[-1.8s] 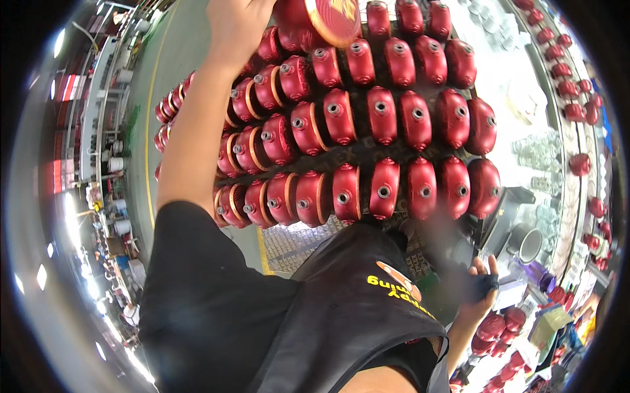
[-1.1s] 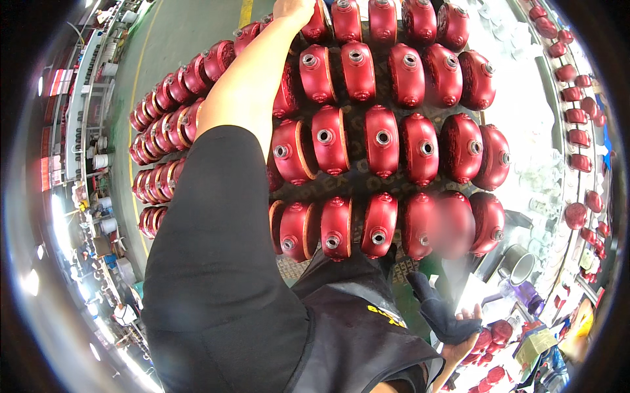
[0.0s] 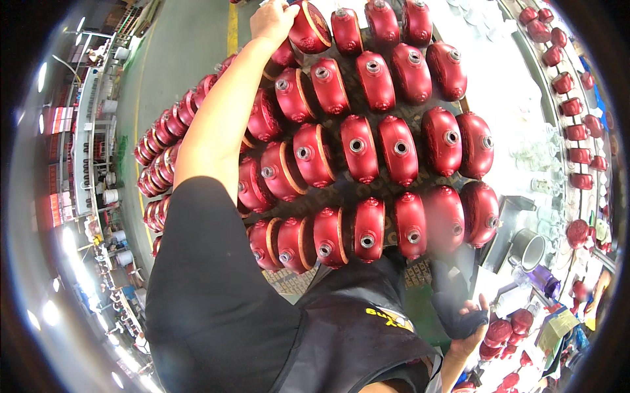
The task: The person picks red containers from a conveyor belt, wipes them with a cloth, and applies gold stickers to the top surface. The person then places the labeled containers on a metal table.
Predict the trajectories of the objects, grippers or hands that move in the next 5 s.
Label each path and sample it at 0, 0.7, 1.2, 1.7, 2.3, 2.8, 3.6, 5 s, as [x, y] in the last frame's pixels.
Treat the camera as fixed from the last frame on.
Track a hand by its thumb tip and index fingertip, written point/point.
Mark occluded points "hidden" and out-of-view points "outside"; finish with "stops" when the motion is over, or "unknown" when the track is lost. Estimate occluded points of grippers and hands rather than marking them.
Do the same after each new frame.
red bottle with gold rim: [308, 28] [323, 33] [292, 18] [308, 41] [292, 35] hidden hidden hidden
dark blue cloth: [459, 312] [458, 305] [460, 313] [457, 321] [438, 314] [491, 326] [483, 285] [456, 349]
small white cloth: hidden hidden hidden hidden hidden outside [410, 310] [508, 327]
left hand: [295, 7]/[283, 9] [257, 0]/[263, 3] outside [298, 3]/[286, 4] [298, 13]/[282, 12] outside [403, 323]/[411, 313] [499, 336]/[507, 332]
right hand: [488, 320]/[482, 296] [485, 309]/[481, 285] [485, 316]/[482, 290] [482, 325]/[477, 302] [467, 328]/[464, 308] [518, 339]/[522, 330] [477, 286]/[485, 277] [457, 349]/[462, 340]

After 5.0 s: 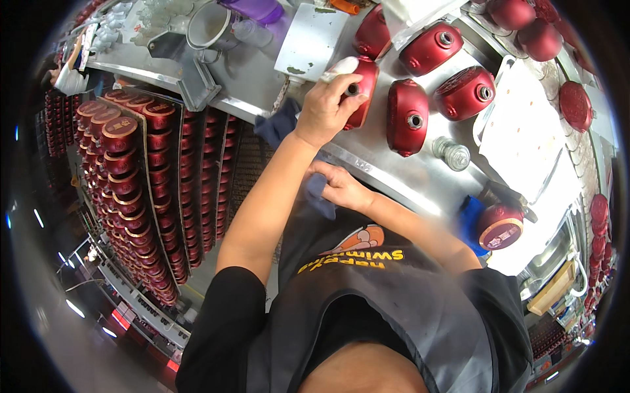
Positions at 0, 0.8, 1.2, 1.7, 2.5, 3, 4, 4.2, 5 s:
red bottle with gold rim: [358, 92] [305, 185] [316, 185] [304, 175] [285, 252] [288, 229] [287, 232] [293, 228] [239, 253]
dark blue cloth: [313, 189] [343, 184] hidden hidden [287, 259] [289, 240] [284, 236] [289, 236] [285, 239]
small white cloth: [341, 68] [242, 198] [260, 222] [254, 231] [250, 279] hidden hidden [278, 253] [232, 260]
printed plywood board: [248, 172] [248, 172] [248, 172] [248, 172] [248, 172] [282, 200] [283, 192] [316, 159] [316, 159]
left hand: [363, 94]/[358, 73] [263, 215]/[251, 199] [285, 228]/[268, 216] [277, 229]/[261, 223] [259, 285]/[251, 280] [295, 241]/[300, 241] [303, 239]/[310, 239] [283, 251]/[278, 248] [237, 256]/[235, 255]
right hand: [318, 187]/[300, 170] [331, 166]/[320, 161] [325, 173]/[318, 168] [330, 165]/[329, 162] [293, 242]/[294, 236] [278, 226]/[277, 231] [277, 226]/[278, 231] [280, 222]/[283, 228] [279, 232]/[281, 232]

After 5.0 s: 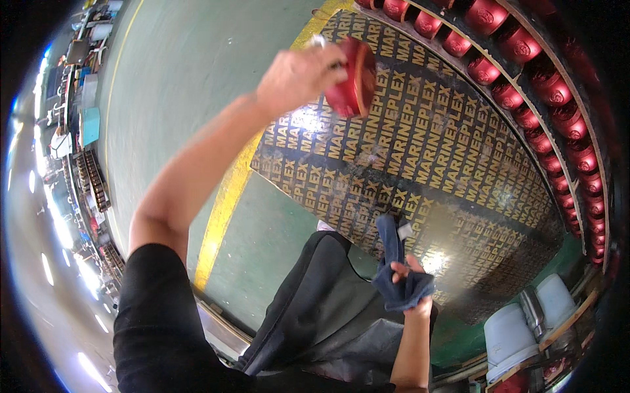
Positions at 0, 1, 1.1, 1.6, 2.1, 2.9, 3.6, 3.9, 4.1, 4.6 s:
red bottle with gold rim: [349, 78] [329, 20] [329, 20] [328, 21] [335, 25] stops
red bottle with gold rim: hidden hidden hidden hidden hidden outside hidden outside [455, 380] [308, 75]
dark blue cloth: [399, 275] [407, 314] [409, 314] [409, 315] [428, 363] outside outside outside [446, 361] [422, 354]
small white cloth: [317, 42] outside outside outside [437, 162] outside hidden outside [443, 385] [278, 52]
left hand: [344, 75]/[342, 60] [316, 9]/[322, 2] [317, 8]/[320, 0] [316, 10]/outside [450, 191]/[448, 174] outside unknown
right hand: [427, 279]/[411, 257] [428, 314]/[421, 300] [428, 315]/[422, 301] [430, 321]/[419, 303] [440, 380]/[428, 344] outside outside outside/[499, 382] [478, 352]/[469, 333] [444, 352]/[435, 338]

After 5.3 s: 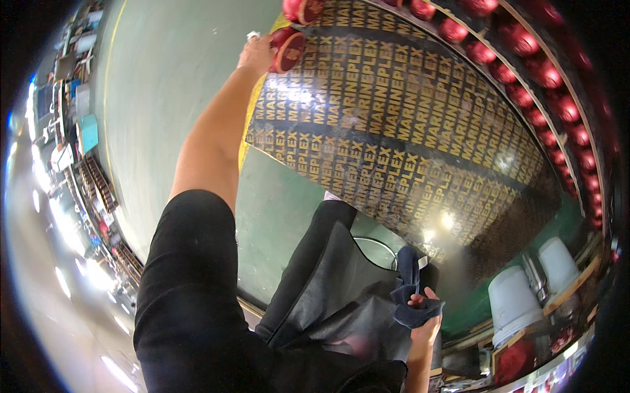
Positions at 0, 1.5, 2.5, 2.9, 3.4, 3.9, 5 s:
red bottle with gold rim: hidden [521, 392] [488, 379] [433, 330] [293, 135] [271, 95] [264, 99]
dark blue cloth: [413, 298] outside [472, 378] [445, 337] [405, 286] [409, 298] [419, 371]
small white cloth: [253, 35] hidden outside [368, 387] [248, 132] [237, 88] [480, 293]
left hand: [276, 47]/[269, 39] outside outside [410, 390]/[425, 383] [289, 148]/[282, 131] [262, 95]/[257, 87] [470, 309]/[477, 301]
right hand: [437, 302]/[427, 289] outside/[455, 383] [489, 374]/[495, 360] [470, 325]/[458, 299] [439, 289]/[430, 272] [439, 296]/[430, 282] [434, 370]/[429, 355]

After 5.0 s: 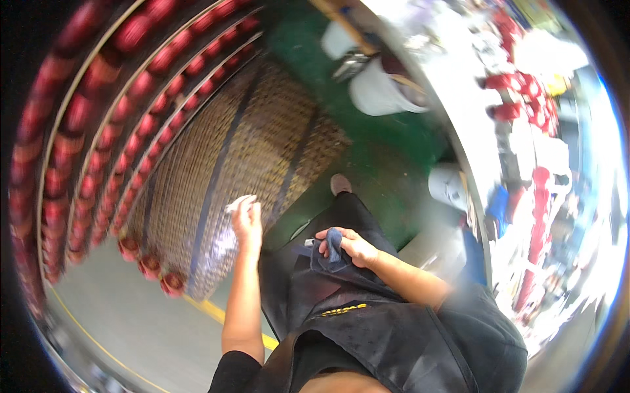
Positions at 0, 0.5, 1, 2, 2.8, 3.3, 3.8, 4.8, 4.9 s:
red bottle with gold rim: hidden [504, 84] [500, 82] [276, 248] [197, 314] [195, 303] stops
dark blue cloth: [332, 251] [431, 221] [445, 213] [323, 233] [275, 276] [281, 257] [286, 258] [313, 250] [327, 246]
small white cloth: [236, 204] hidden hidden [199, 299] [197, 327] [196, 317] [195, 315] [210, 332] [217, 322]
left hand: [259, 206]/[255, 198] [513, 83]/[508, 69] [507, 71]/[503, 64] [246, 287]/[223, 268] [203, 317]/[200, 318] [198, 308]/[196, 309] [198, 306]/[196, 307] [220, 320]/[214, 324] [227, 309]/[221, 312]
right hand: [331, 236]/[319, 237] [437, 210]/[421, 207] [452, 198]/[436, 192] [317, 217]/[303, 204] [261, 260]/[261, 256] [271, 248]/[273, 240] [282, 250]/[280, 245] [315, 238]/[310, 234] [331, 234]/[325, 230]

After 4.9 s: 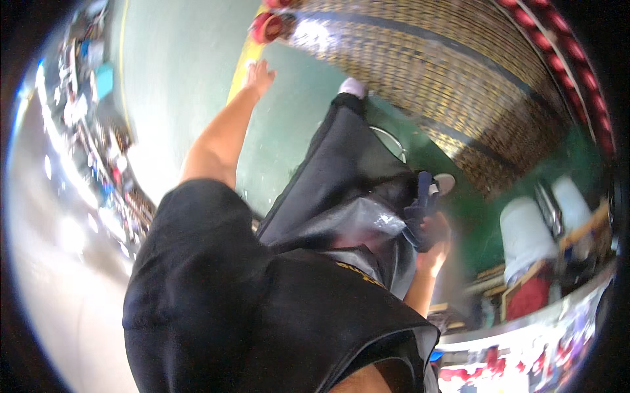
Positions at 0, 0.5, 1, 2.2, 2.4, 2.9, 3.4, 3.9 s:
red bottle with gold rim: [495, 353] [495, 353] [494, 352] [509, 311] [501, 281] [424, 30] outside outside
dark blue cloth: [420, 218] [426, 291] [432, 318] [486, 326] [488, 301] [425, 167] [417, 182] [403, 162]
small white cloth: [251, 64] [522, 329] [500, 368] [541, 356] [544, 300] outside outside hidden
left hand: [278, 73]/[268, 65] [510, 332]/[511, 330] [489, 367]/[494, 366] [517, 361]/[533, 350] [516, 320]/[529, 313] [420, 25]/[411, 16] outside outside
right hand: [440, 228]/[438, 213] [430, 293]/[435, 280] [438, 319]/[445, 309] [500, 329]/[507, 311] [500, 306]/[504, 276] [462, 182]/[449, 161] [443, 179]/[429, 170] [435, 168]/[421, 159]

